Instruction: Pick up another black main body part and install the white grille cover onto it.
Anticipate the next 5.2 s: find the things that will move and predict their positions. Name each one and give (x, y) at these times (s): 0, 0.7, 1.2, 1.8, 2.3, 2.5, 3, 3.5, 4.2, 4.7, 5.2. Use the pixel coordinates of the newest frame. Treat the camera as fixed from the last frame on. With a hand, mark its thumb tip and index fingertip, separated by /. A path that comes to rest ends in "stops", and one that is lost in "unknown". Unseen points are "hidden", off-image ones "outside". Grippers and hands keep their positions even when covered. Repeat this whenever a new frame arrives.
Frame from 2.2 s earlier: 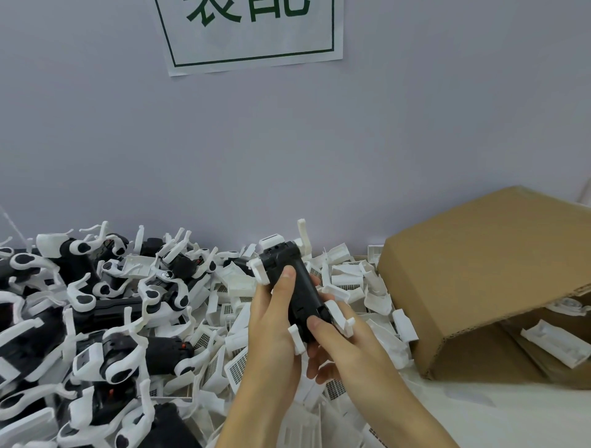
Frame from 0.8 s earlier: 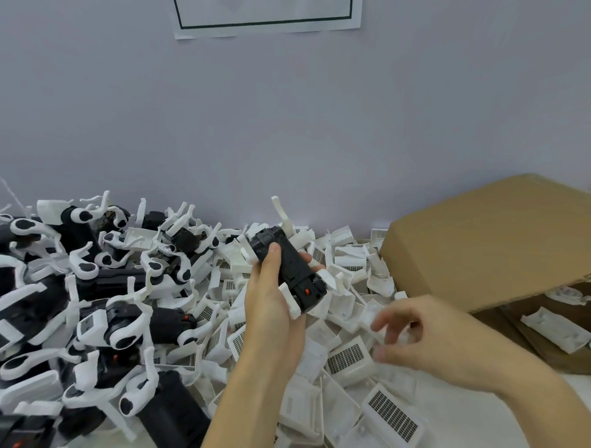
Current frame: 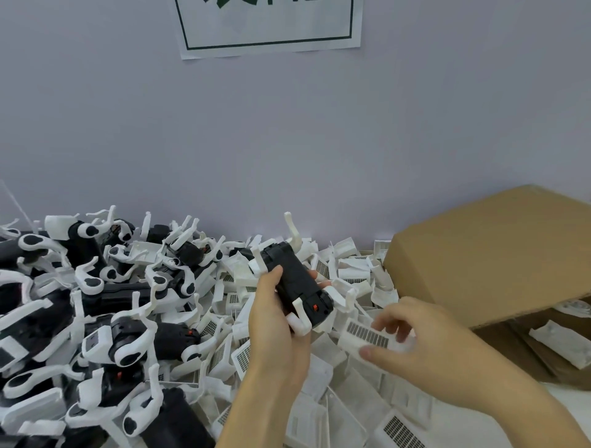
black robot dog body with white legs: (296, 284) (311, 295) (343, 315) (349, 309) (347, 292) (359, 292) (346, 291) (360, 292) (359, 297) (356, 296) (361, 301)
white grille cover: (366, 339) (406, 267) (373, 286) (383, 286) (377, 281) (372, 281) (350, 281) (365, 284) (362, 293) (360, 292) (363, 297)
left hand: (284, 267)/(312, 266) (351, 274)/(333, 289) (348, 248)/(370, 273) (340, 275)/(358, 286) (333, 286)/(358, 270) (342, 289)/(370, 268) (340, 268)/(351, 259) (350, 259)/(360, 257) (345, 270)/(370, 267) (348, 265)/(367, 280) (347, 262)/(369, 292)
right hand: (356, 350)/(369, 335) (413, 271)/(386, 272) (370, 300)/(341, 270) (356, 282)/(359, 264) (357, 302)/(353, 245) (352, 299)/(358, 236) (373, 274)/(375, 246) (373, 272)/(339, 281) (368, 273)/(338, 278) (368, 269)/(337, 284) (367, 266)/(341, 287)

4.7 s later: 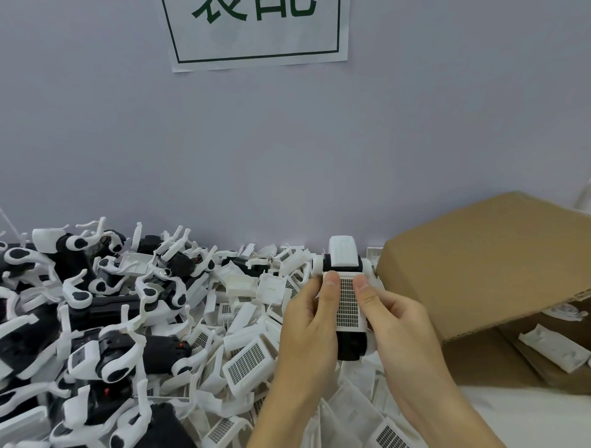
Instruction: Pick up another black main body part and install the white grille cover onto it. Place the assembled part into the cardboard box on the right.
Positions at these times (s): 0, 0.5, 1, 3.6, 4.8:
black robot dog body with white legs: (346, 305) (351, 309) (351, 308) outside hidden
black robot dog body with white legs: (180, 264) (180, 264) (180, 264) hidden (187, 252)
left hand: (337, 274)/(357, 288) (336, 271)/(360, 300) (342, 277)/(367, 292) (239, 278)/(263, 269) (205, 266)/(199, 231)
right hand: (357, 278)/(327, 293) (356, 275)/(331, 296) (359, 273)/(331, 295) outside (348, 305)/(343, 297)

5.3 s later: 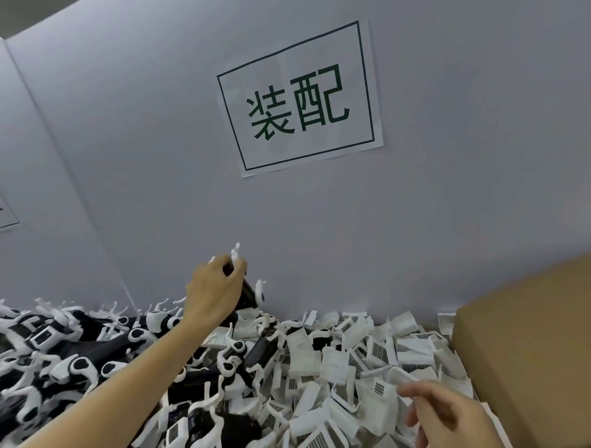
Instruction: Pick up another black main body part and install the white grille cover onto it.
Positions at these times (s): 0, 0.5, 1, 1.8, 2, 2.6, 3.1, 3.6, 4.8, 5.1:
black robot dog body with white legs: (236, 288) (402, 362) (423, 390) (370, 366) (374, 367) (374, 367) (415, 384) (410, 381) (350, 360) (354, 362)
left hand: (235, 254)/(235, 274) (366, 345)/(396, 365) (397, 370)/(373, 351) (370, 352)/(378, 352) (372, 353)/(380, 352) (377, 359)/(377, 347) (412, 402)/(430, 412) (412, 390)/(406, 384) (337, 348)/(365, 341) (342, 347)/(366, 341)
right hand: (413, 403)/(395, 409) (427, 360)/(391, 357) (413, 361)/(403, 365) (358, 404)/(368, 357) (358, 407)/(364, 367) (378, 405)/(369, 359) (386, 375)/(417, 335) (382, 373)/(417, 323) (373, 403)/(362, 381) (359, 387)/(353, 380)

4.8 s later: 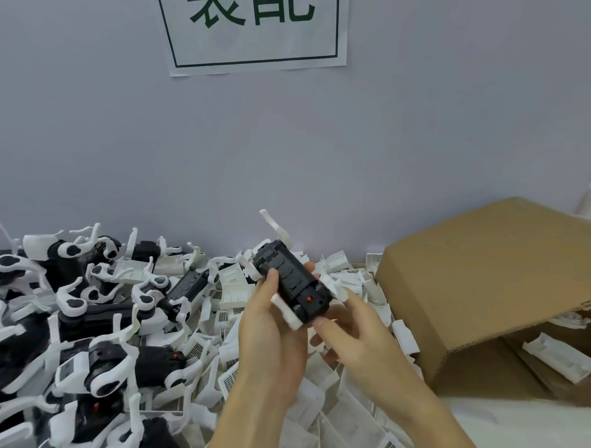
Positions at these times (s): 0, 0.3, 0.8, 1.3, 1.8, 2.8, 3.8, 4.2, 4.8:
white grille cover: hidden hidden hidden hidden hidden hidden (372, 359) (372, 334) (388, 262)
left hand: (279, 270)/(307, 266) (284, 271)/(308, 267) (289, 274)/(309, 271) (291, 275)/(308, 270) (293, 272)/(310, 271) (291, 272)/(308, 270) (303, 276)/(312, 270) (308, 267)/(300, 275) (334, 274)/(298, 267)
right hand: (314, 318)/(304, 299) (300, 306)/(295, 298) (306, 319)/(296, 299) (311, 324)/(297, 306) (309, 318)/(300, 308) (313, 322)/(301, 303) (358, 383)/(358, 341) (348, 350)/(352, 308) (392, 253)/(378, 252)

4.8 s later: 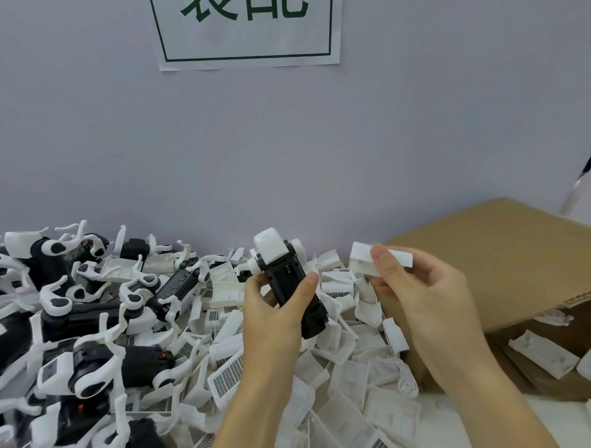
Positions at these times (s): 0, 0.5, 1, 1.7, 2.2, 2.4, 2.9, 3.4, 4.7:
black robot dog body with white legs: (292, 288) (301, 280) (314, 283) (322, 283) (322, 294) (327, 297) (329, 303) (330, 304) (332, 290)
white grille cover: (379, 260) (337, 278) (332, 279) (332, 286) (322, 289) (326, 293) (327, 294) (329, 296) (332, 282)
left hand: (324, 273)/(290, 266) (316, 289)/(314, 260) (325, 281)/(326, 255) (325, 278)/(341, 258) (312, 267)/(335, 269) (317, 270)/(340, 265) (317, 261)/(350, 280) (321, 263)/(348, 279) (327, 280)/(341, 271)
right hand: (382, 251)/(369, 250) (324, 277)/(327, 264) (316, 276)/(332, 275) (309, 277)/(336, 272) (334, 263)/(321, 284) (331, 260)/(302, 290) (331, 259)/(305, 282) (334, 264)/(310, 285) (346, 264)/(315, 274)

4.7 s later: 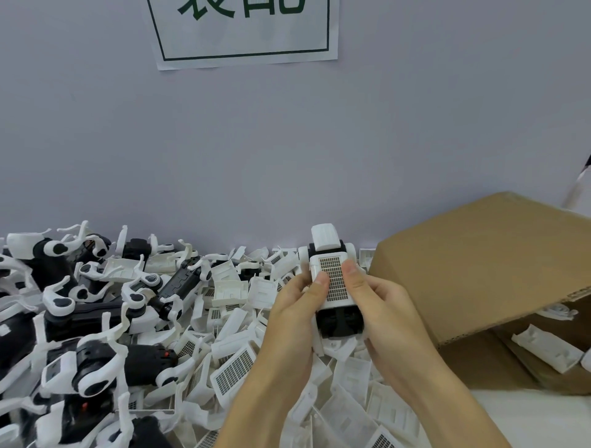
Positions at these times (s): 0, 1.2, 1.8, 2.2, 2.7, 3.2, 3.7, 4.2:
black robot dog body with white legs: (333, 286) (313, 273) (357, 275) (352, 281) (348, 279) (336, 286) (305, 273) (325, 275)
white grille cover: (332, 279) (318, 272) (372, 271) (370, 274) (368, 278) (343, 283) (302, 262) (334, 265)
left hand: (327, 276)/(341, 268) (318, 267)/(320, 259) (316, 269)/(322, 265) (324, 264)/(320, 249) (316, 263)/(319, 259) (316, 261)/(305, 234) (264, 257)/(271, 247) (285, 253)/(280, 236)
right hand: (347, 261)/(316, 271) (316, 282)/(311, 274) (349, 280)/(346, 282) (360, 282)/(332, 283) (342, 294)/(336, 278) (327, 314)/(330, 268) (317, 295)/(327, 239) (331, 299)/(333, 291)

